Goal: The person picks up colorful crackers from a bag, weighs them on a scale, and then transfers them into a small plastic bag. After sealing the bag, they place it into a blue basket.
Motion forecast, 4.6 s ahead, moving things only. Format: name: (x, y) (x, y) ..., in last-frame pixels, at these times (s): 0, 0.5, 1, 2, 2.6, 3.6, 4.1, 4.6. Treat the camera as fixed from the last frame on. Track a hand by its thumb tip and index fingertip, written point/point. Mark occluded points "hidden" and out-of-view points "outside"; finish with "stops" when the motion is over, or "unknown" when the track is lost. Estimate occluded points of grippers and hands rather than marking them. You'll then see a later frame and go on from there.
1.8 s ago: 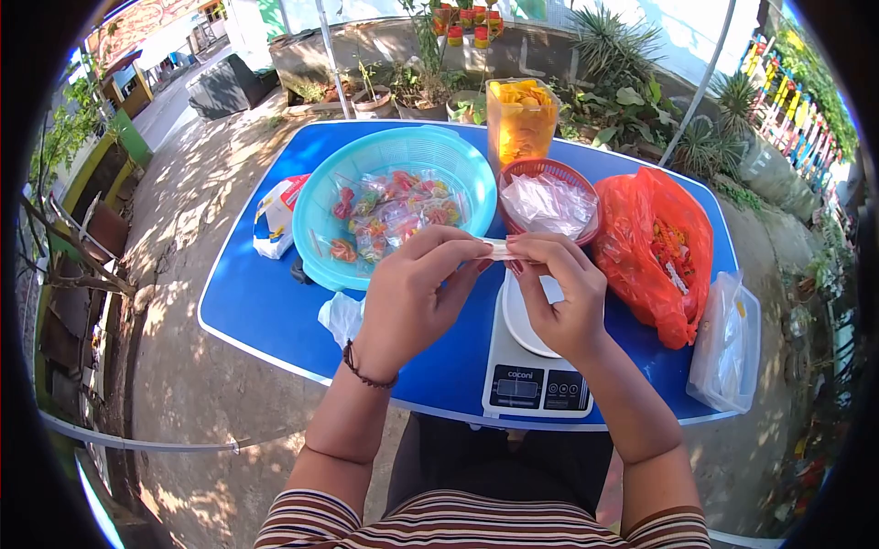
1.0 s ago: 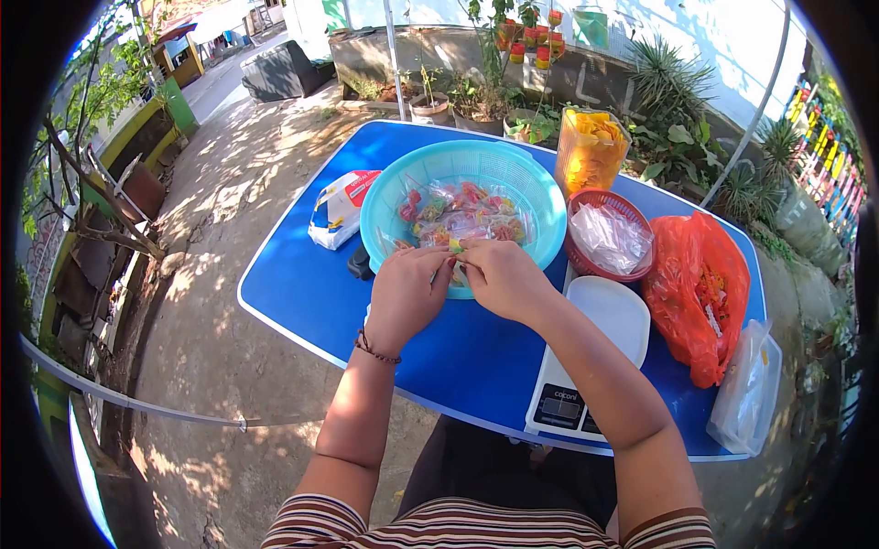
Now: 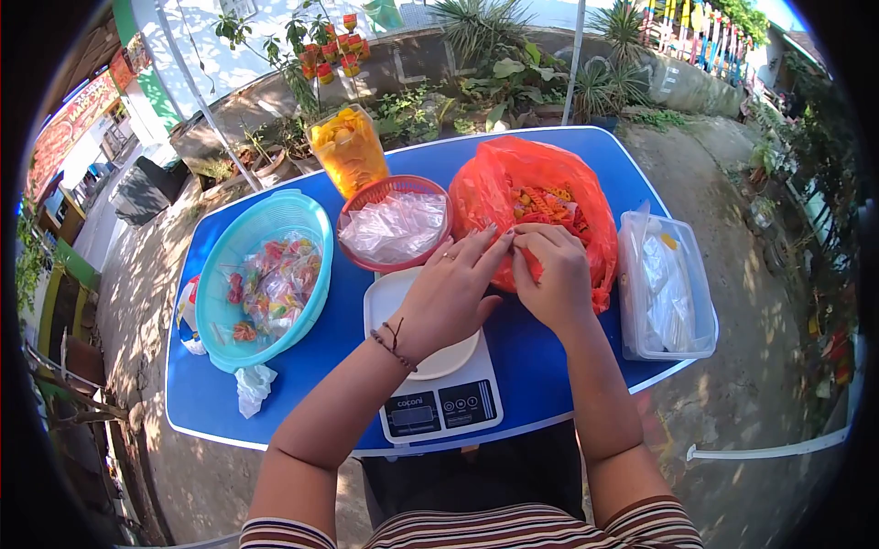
white ridged cracker: hidden (563, 236) (562, 244) (568, 231) (590, 213) (571, 224) stops
left hand: (497, 303)/(506, 233) (529, 305)/(517, 270) (522, 250)/(527, 233) (527, 238)/(533, 225) (540, 256)/(543, 231) (540, 235)/(534, 216) (542, 194)/(539, 200) (535, 193)/(526, 180)
right hand: (519, 251)/(517, 239) (543, 280)/(555, 271) (565, 259)/(563, 240) (567, 243)/(567, 230) (589, 226)/(593, 215) (559, 223)/(565, 215) (560, 223)/(569, 221) (558, 227)/(568, 226)

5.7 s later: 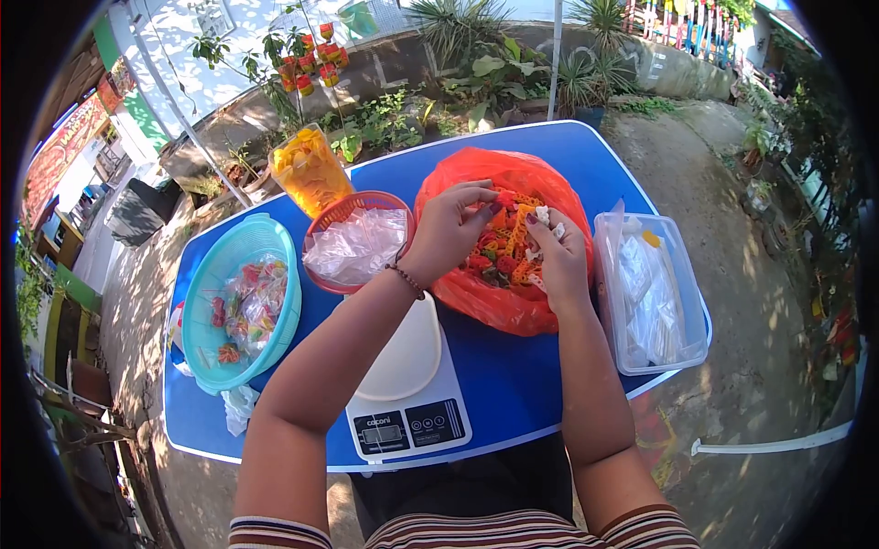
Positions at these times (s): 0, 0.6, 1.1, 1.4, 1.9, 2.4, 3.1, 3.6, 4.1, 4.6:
red ridged cracker: (503, 200) (366, 311) (359, 325) (366, 332) (365, 352) stops
orange ridged cracker: (494, 209) (377, 317) (374, 345) stops
white ridged cracker: (556, 232) (421, 307) (408, 339) (394, 360) stops
white ridged cracker: (543, 215) (407, 300) (390, 312) (392, 313) (385, 316) (392, 323) (392, 323) (392, 323) (392, 323) hidden
left hand: (493, 207)/(497, 197) (384, 329)/(384, 308) (374, 341)/(358, 316) (370, 342)/(364, 326) (347, 331)/(343, 316) (322, 327)/(335, 312) (314, 329)/(337, 312) (322, 326)/(338, 313) (319, 328)/(338, 313) (326, 334)/(334, 301)
right hand: (530, 214)/(520, 220) (398, 321)/(400, 295) (394, 328)/(381, 302) (405, 329)/(384, 305) (410, 349)/(386, 331) (425, 326)/(388, 304) (426, 304)/(409, 292) (416, 320)/(398, 306) (415, 319)/(399, 307) (394, 315)/(377, 303)

